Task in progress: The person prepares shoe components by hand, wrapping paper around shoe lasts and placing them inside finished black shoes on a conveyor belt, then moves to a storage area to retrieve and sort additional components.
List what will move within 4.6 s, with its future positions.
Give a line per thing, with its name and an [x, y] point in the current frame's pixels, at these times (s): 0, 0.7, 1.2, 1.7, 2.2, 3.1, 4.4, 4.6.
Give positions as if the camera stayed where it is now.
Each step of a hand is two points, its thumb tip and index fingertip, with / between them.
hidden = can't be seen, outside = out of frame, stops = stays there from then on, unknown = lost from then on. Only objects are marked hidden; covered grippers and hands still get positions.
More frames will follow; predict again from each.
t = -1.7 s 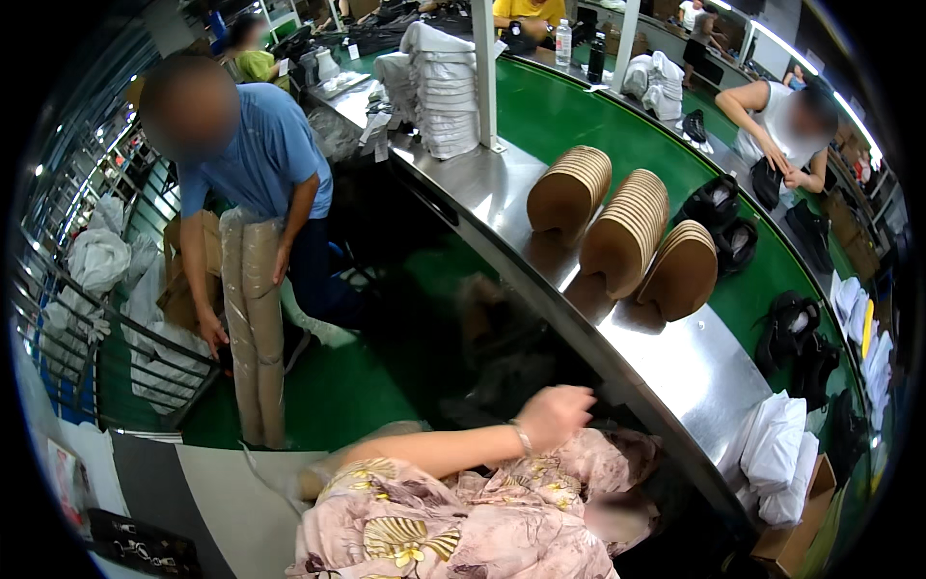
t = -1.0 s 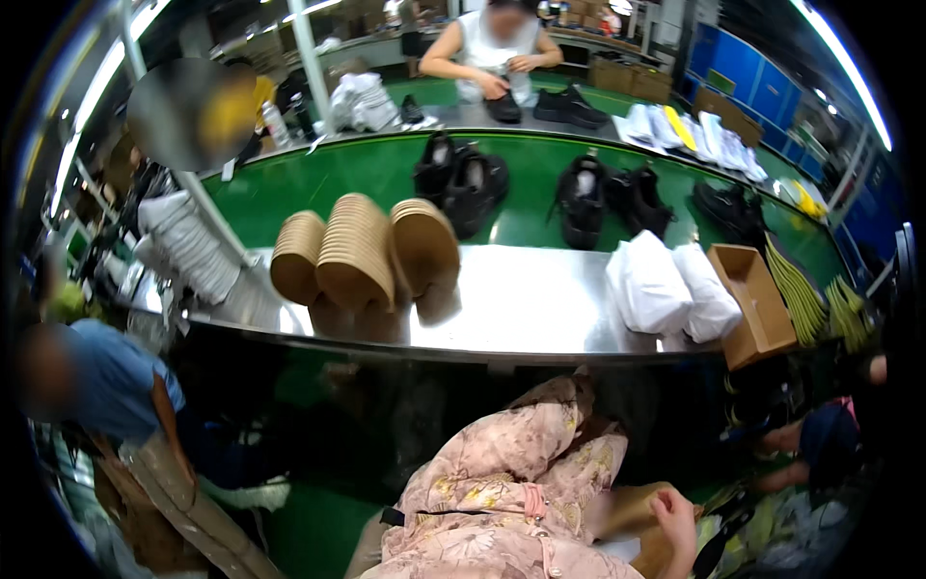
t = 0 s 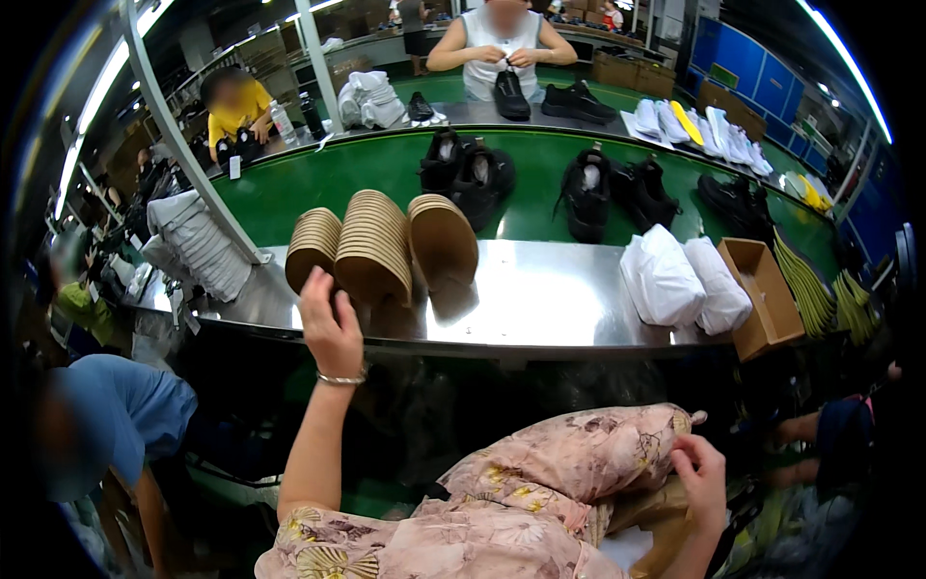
brown molded cardboard shoe form: [307, 266] [307, 266] [300, 282] [299, 299] [467, 338] [597, 329] [580, 283] [591, 296]
left hand: [340, 294]/[328, 275] [334, 232]/[337, 216] [323, 234]/[331, 226] [316, 232]/[322, 219] [323, 280]/[356, 259] [575, 316]/[573, 331] [545, 278]/[560, 289] [547, 270]/[564, 284]
right hand: [676, 455]/[679, 443] [369, 309]/[371, 305] [323, 265]/[327, 267] [320, 313]/[330, 301] [542, 329]/[540, 317] [622, 361]/[630, 342] [554, 340]/[605, 301] [545, 364]/[603, 323]

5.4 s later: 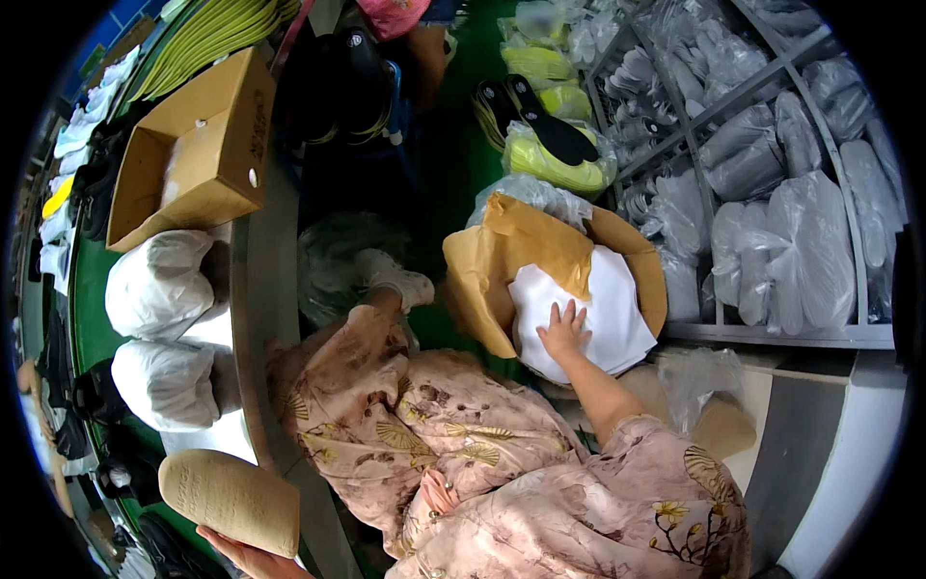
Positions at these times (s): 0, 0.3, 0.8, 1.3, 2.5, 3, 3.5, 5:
brown molded cardboard shoe form: [236, 488] [240, 480] [262, 480] [274, 465] [296, 449] [305, 434] [326, 428] [208, 426]
white tissue paper sheet: [586, 316] [591, 316] [589, 314] [588, 316] [593, 316] [591, 315] [576, 322] outside
right hand: [546, 331]/[557, 306] [557, 335]/[563, 324] [546, 321]/[546, 316] [549, 321]/[552, 323] [561, 329]/[561, 328] [547, 319]/[555, 314] [560, 292]/[562, 300] [243, 468]/[199, 435]

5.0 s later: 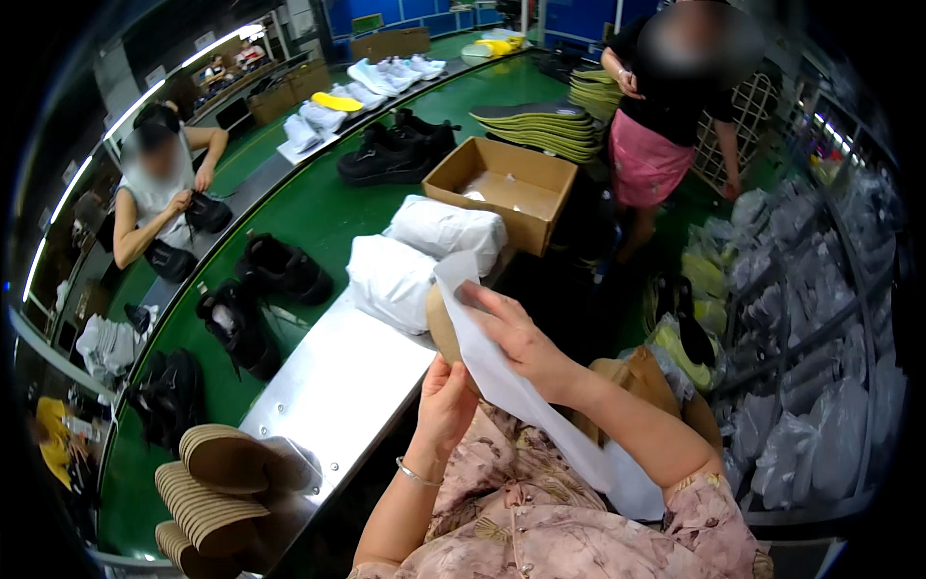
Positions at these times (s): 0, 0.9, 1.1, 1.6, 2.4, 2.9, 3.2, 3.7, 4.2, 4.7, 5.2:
brown molded cardboard shoe form: [444, 324] [386, 380] [382, 381] [396, 405] [342, 417] [310, 347] [307, 381] [328, 371] [293, 362] [301, 385] [279, 410]
white tissue paper sheet: [528, 398] [383, 495] [387, 485] [402, 495] [357, 488] [279, 411] [293, 432] [327, 415] [271, 374] [281, 392] [260, 428]
left hand: [460, 360]/[468, 339] [381, 427]/[388, 403] [387, 420]/[397, 396] [392, 432]/[403, 410] [322, 390]/[296, 375] [343, 446]/[290, 418] [318, 411]/[322, 389] [308, 415]/[333, 372] [292, 379]/[308, 360] [259, 404]/[302, 356] [244, 436]/[287, 369]
right hand: [477, 353]/[461, 316] [415, 404]/[405, 341] [420, 397]/[407, 347] [420, 461]/[409, 354] [404, 464]/[348, 376] [366, 378]/[326, 281] [339, 416]/[327, 342] [366, 345]/[347, 363] [380, 428]/[359, 356] [359, 403]/[367, 384] [346, 413]/[354, 406]

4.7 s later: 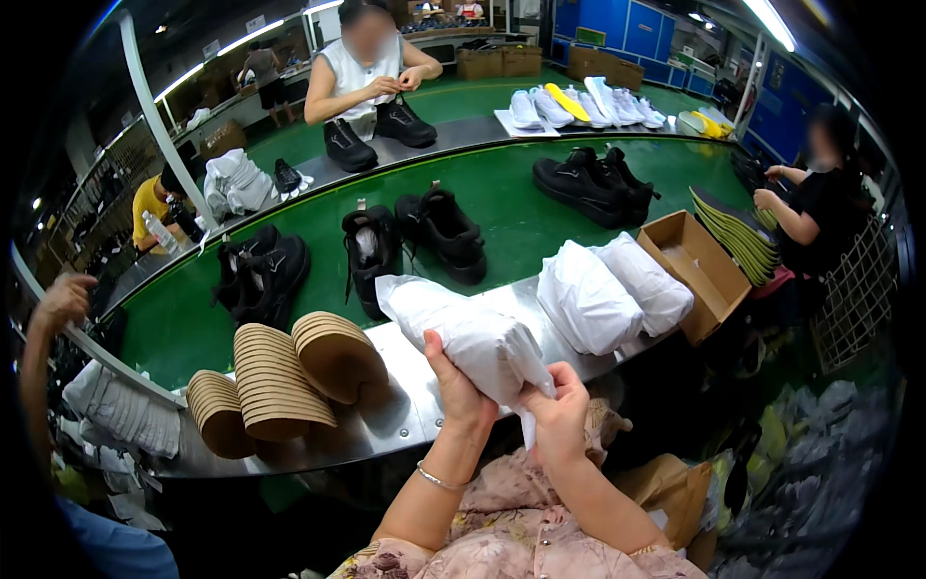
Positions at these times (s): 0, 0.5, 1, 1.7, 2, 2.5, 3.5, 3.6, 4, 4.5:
brown molded cardboard shoe form: [470, 340] [443, 352] [450, 354] [463, 313] [494, 301] [466, 229] hidden hidden hidden hidden
white tissue paper sheet: [470, 340] [443, 353] [445, 351] [459, 310] [492, 299] [465, 228] hidden hidden hidden [404, 227]
black sneaker: [453, 237] [453, 237] [453, 237] [453, 237] [453, 237] [453, 237] [433, 258] [433, 261] [434, 263] [411, 250]
left hand: [418, 334]/[478, 315] [402, 358]/[469, 320] [418, 366]/[471, 319] [460, 326]/[474, 313] [461, 274]/[436, 264] [414, 211]/[428, 223] [405, 223]/[408, 220] [404, 224]/[406, 219] [401, 223]/[404, 220] [479, 268]/[453, 244]
right hand: [519, 386]/[533, 374] [506, 389]/[510, 386] [542, 383]/[510, 360] [482, 373]/[526, 323] [522, 336]/[537, 293] [470, 231]/[499, 212] [420, 246]/[423, 238] [418, 248]/[422, 243] [412, 241]/[417, 234] [504, 235]/[498, 233]

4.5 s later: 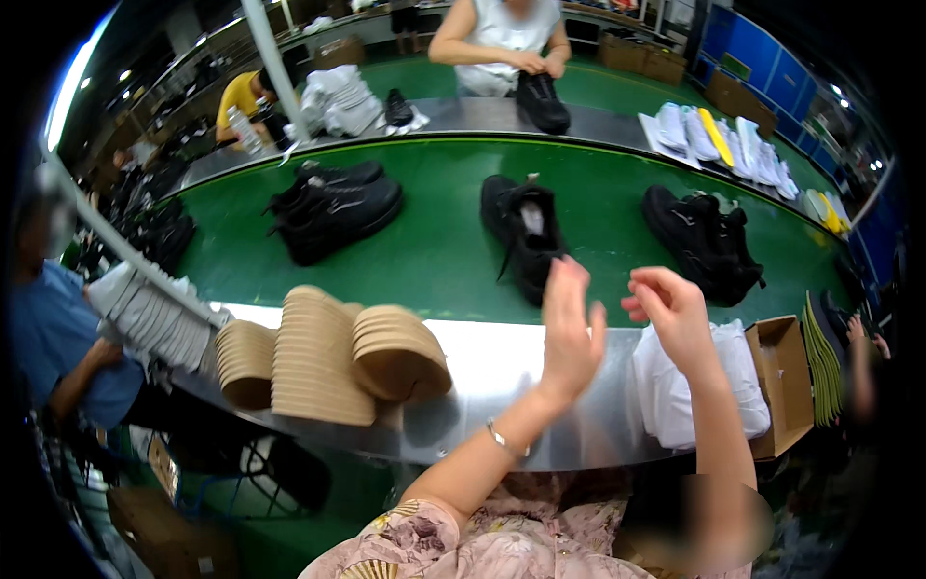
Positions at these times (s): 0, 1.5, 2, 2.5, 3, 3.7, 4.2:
brown molded cardboard shoe form: [249, 389] [260, 379] [235, 433] [493, 544] [641, 517] [607, 523] [622, 523]
left hand: [593, 307]/[577, 270] [252, 344]/[256, 317] [241, 344]/[246, 317] [415, 521]/[456, 479] [637, 503]/[634, 507] [617, 501]/[611, 512] [630, 504]/[625, 512]
right hand: [636, 286]/[628, 279] [270, 377]/[274, 372] [252, 435]/[255, 428] [553, 498]/[576, 479] outside [575, 575]/[587, 578] outside

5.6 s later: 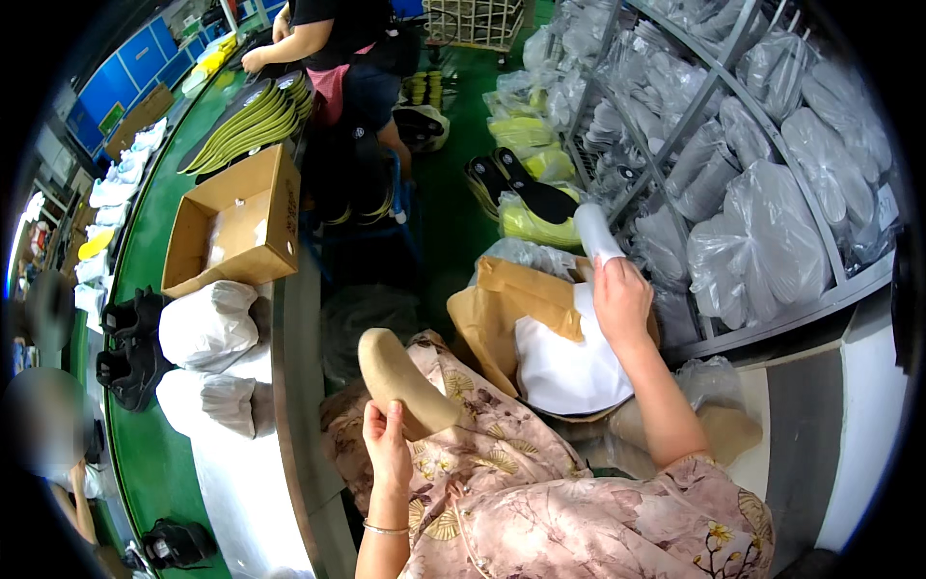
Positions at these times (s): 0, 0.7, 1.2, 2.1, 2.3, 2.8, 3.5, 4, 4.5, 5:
brown molded cardboard shoe form: [405, 385] [288, 364] [308, 399] [288, 400] [313, 414] [328, 419] [231, 471] [216, 490] [212, 543] [210, 541]
white tissue paper sheet: [598, 239] [325, 444] [333, 440] [286, 444] [325, 460] [312, 528] [248, 578] outside [203, 575] [200, 565]
left hand: [394, 402]/[396, 403] [346, 408]/[336, 388] [336, 419]/[332, 400] [312, 455]/[277, 417] [323, 438]/[310, 410] [300, 478]/[336, 397] [237, 536]/[224, 475] outside/[196, 493] outside/[212, 505] [218, 573]/[210, 504]
right hand: [598, 262]/[602, 265] [289, 371]/[284, 381] [311, 431]/[283, 356] [287, 430]/[281, 344] [317, 387]/[306, 373] [337, 382]/[326, 380] [294, 438]/[277, 402] [302, 414]/[281, 406] [254, 513]/[241, 485] [243, 522]/[229, 503]

